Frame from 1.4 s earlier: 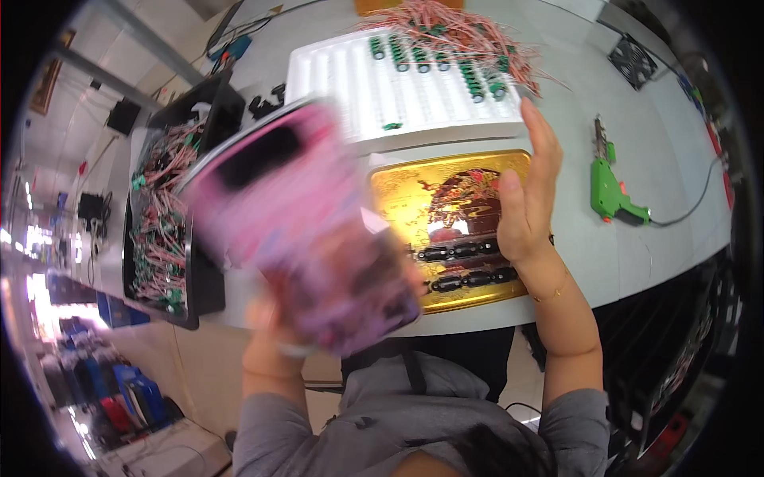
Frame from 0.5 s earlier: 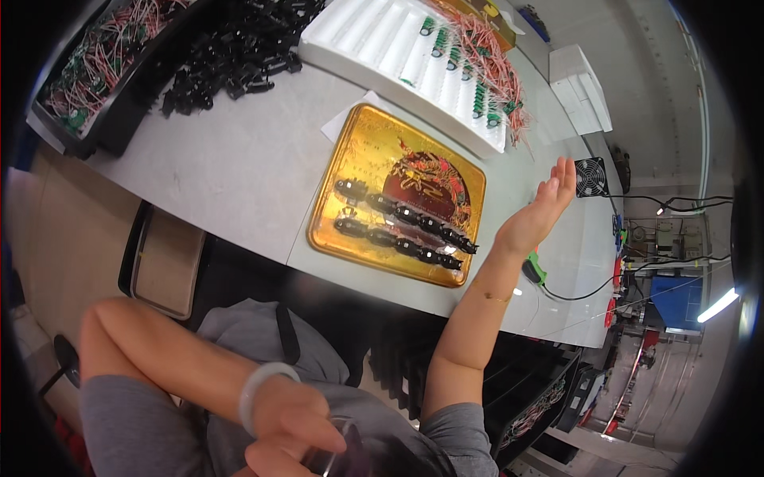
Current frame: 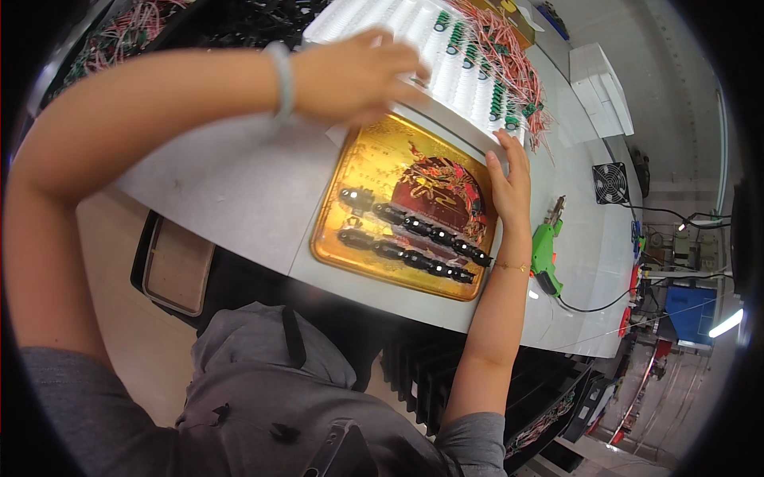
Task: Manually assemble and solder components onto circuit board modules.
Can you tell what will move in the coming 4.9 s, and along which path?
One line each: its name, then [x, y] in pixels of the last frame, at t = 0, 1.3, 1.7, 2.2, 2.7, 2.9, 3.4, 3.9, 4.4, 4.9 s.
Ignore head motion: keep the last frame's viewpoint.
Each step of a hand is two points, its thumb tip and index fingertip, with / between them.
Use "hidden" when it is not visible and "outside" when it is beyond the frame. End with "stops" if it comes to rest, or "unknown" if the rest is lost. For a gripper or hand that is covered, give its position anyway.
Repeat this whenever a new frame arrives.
green circuit board with wires: hidden hidden hidden hidden [409, 59] [393, 61] [372, 50] [404, 101] [402, 97] [396, 113]
left hand: [379, 106]/[424, 102] [469, 12]/[464, 3] [448, 2]/outside outside [409, 80]/[426, 58] [390, 78]/[401, 62] [370, 68]/[369, 65] [373, 102]/[372, 99] [380, 98]/[381, 100] [388, 99]/[385, 118]
right hand: [489, 155]/[498, 137] [496, 155]/[499, 145] [498, 157]/[501, 147] [498, 154]/[499, 145] [500, 157]/[502, 146] [511, 159]/[514, 143] [441, 126]/[439, 103] [429, 87]/[426, 88] [415, 102]/[415, 99] [427, 137]/[429, 131]

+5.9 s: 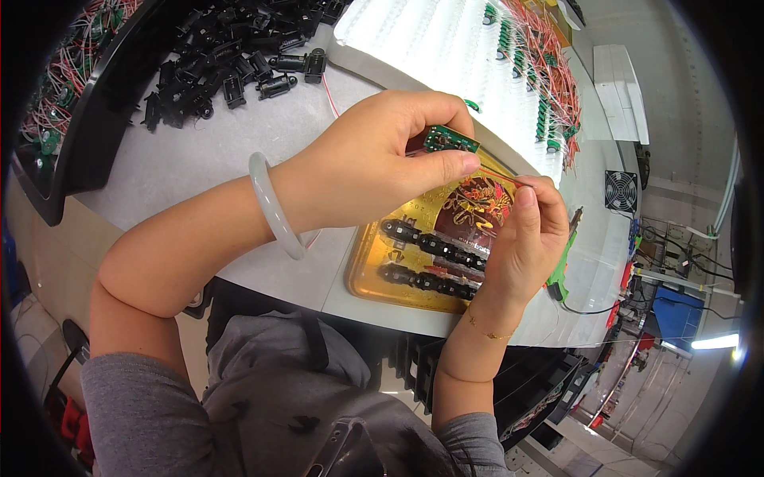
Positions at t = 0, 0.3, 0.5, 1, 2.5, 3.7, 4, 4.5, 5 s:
green circuit board with wires: [451, 142] [467, 150] [462, 151] [459, 149] [420, 147] [432, 179] [432, 180] [431, 172] [423, 182]
left hand: [467, 176]/[462, 166] [473, 138]/[468, 160] [464, 129]/[465, 155] [460, 127]/[462, 153] [448, 164]/[442, 152] [442, 192]/[443, 183] [440, 190]/[444, 185] [440, 185]/[439, 176] [427, 193]/[433, 179]
right hand: [524, 192]/[519, 184] [524, 195]/[519, 185] [524, 193]/[522, 182] [527, 194]/[523, 181] [506, 193]/[520, 173] [559, 279]/[566, 268] [556, 282]/[564, 270] [534, 237]/[546, 217] [470, 213]/[476, 211]

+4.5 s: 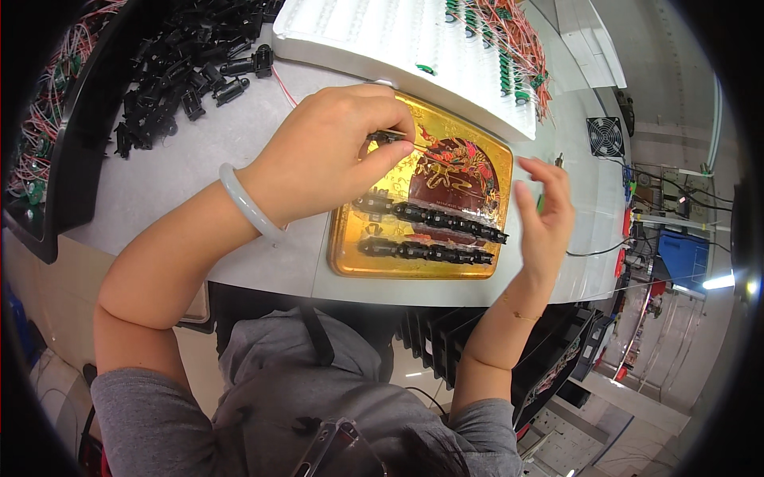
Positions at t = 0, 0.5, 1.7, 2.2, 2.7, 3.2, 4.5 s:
green circuit board with wires: [386, 137] [382, 150] [358, 150] [351, 146] [353, 143] [350, 142] [363, 145]
green soldering gun: [542, 203] [542, 203] [542, 203] [542, 203] [542, 203] [542, 203] [535, 234]
thin solder wire: hidden hidden [556, 299] [539, 291] [502, 311] [494, 317] hidden
left hand: [396, 148]/[394, 140] [386, 159]/[389, 144] [378, 164]/[372, 155] [373, 160]/[365, 151] [376, 158]/[368, 147] [365, 157]/[354, 149] [378, 156]/[369, 146]
right hand: [512, 187]/[522, 165] [438, 172]/[443, 169] [537, 291]/[537, 286] [528, 309]/[532, 304] [471, 300]/[471, 302] [448, 316]/[457, 307] [540, 255]/[559, 214]

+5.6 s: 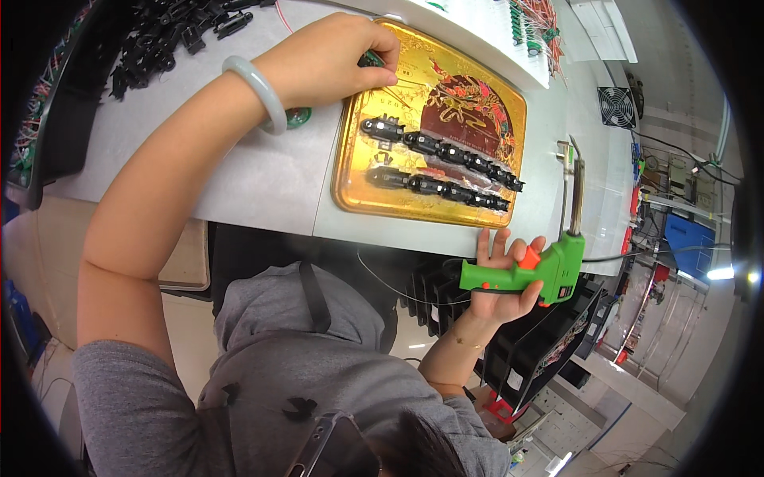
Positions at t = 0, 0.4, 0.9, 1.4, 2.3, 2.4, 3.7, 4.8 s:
green circuit board with wires: [371, 60] [370, 77] [372, 78] [382, 111] [381, 107] [384, 108] [408, 136] [415, 147]
green soldering gun: [556, 267] [574, 230] [585, 287] [564, 267] [573, 260] [574, 258] [553, 245] [532, 307]
thin solder wire: [388, 284] [388, 279] [443, 286] hidden hidden hidden hidden hidden
left hand: [389, 76]/[374, 70] [384, 91]/[370, 81] [386, 96]/[378, 87] [395, 129]/[390, 120] [395, 134]/[385, 129] [397, 134]/[387, 130] [414, 152]/[404, 143] [420, 161]/[414, 153]
right hand: [542, 288]/[539, 237] [565, 242]/[558, 194] [559, 288]/[573, 253] [531, 278]/[544, 230] [542, 268]/[552, 221] [543, 266]/[553, 219] [523, 274]/[528, 234] [503, 333]/[507, 290]

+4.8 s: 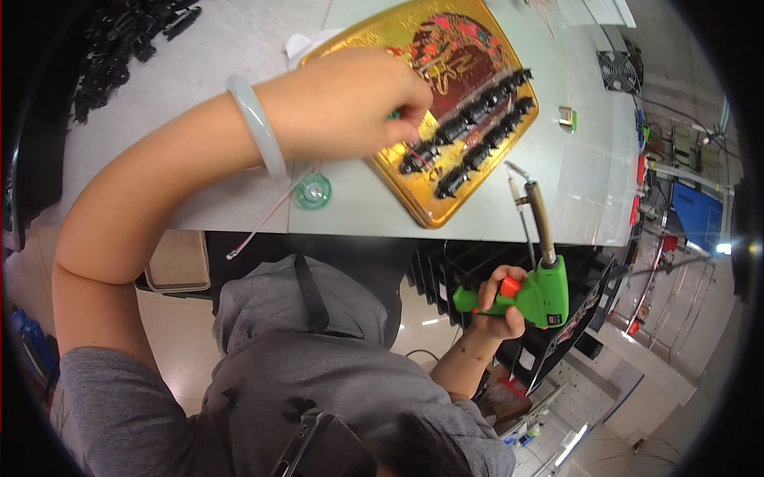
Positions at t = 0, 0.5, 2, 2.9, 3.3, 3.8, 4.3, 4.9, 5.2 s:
green circuit board with wires: [395, 116] [452, 258] [304, 75] [356, 81] [371, 90] [370, 100] [377, 83] [367, 102] hidden
green soldering gun: [544, 293] [597, 364] [572, 271] [574, 255] [574, 260] [582, 266] stops
gold tin with rows of black parts: [432, 105] [432, 105] [450, 109] [478, 128] [479, 124] [487, 127] [492, 131] [470, 132] [470, 132]
white paper sheet: [304, 45] [304, 45] [304, 45] [304, 45] [304, 45] [304, 45] [304, 45] [393, 108] hidden
left hand: [402, 132]/[395, 123] [490, 317]/[461, 290] [336, 93]/[349, 32] [363, 115]/[400, 60] [387, 124]/[395, 72] [384, 126]/[412, 70] [363, 95]/[418, 42] [399, 144]/[431, 108] [320, 267]/[319, 252]
right hand: [513, 317]/[515, 269] [563, 365]/[601, 320] [541, 286]/[549, 251] [544, 274]/[555, 239] [538, 277]/[557, 240] [550, 283]/[571, 245] [548, 283]/[575, 246] [543, 280]/[569, 239] [536, 273]/[563, 231]

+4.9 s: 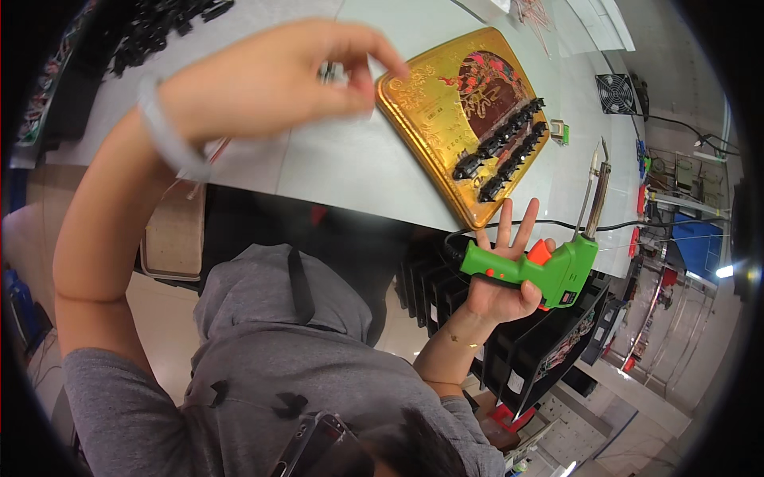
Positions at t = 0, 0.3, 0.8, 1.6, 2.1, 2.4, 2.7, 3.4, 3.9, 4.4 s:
green circuit board with wires: [331, 73] hidden hidden hidden hidden [395, 279] [434, 260] [434, 283] [427, 196] [440, 181]
green soldering gun: [566, 271] [568, 274] [567, 261] [573, 231] [575, 262] [560, 300] [540, 322] [536, 310] [537, 308] [534, 300]
left hand: [357, 111]/[395, 83] [290, 258]/[293, 245] [314, 218]/[311, 205] [357, 238]/[358, 216] [389, 283]/[367, 260] [427, 269]/[423, 264] [461, 258]/[457, 259] [450, 290]/[449, 276] [435, 208]/[430, 203] [449, 184]/[444, 178]
right hand: [526, 287]/[556, 243] [520, 282]/[550, 238] [533, 274]/[551, 242] [546, 253]/[560, 226] [539, 279]/[559, 241] [520, 316]/[541, 277] [475, 317]/[524, 284] [460, 291]/[515, 274] [508, 321]/[512, 285] [526, 330]/[509, 292]

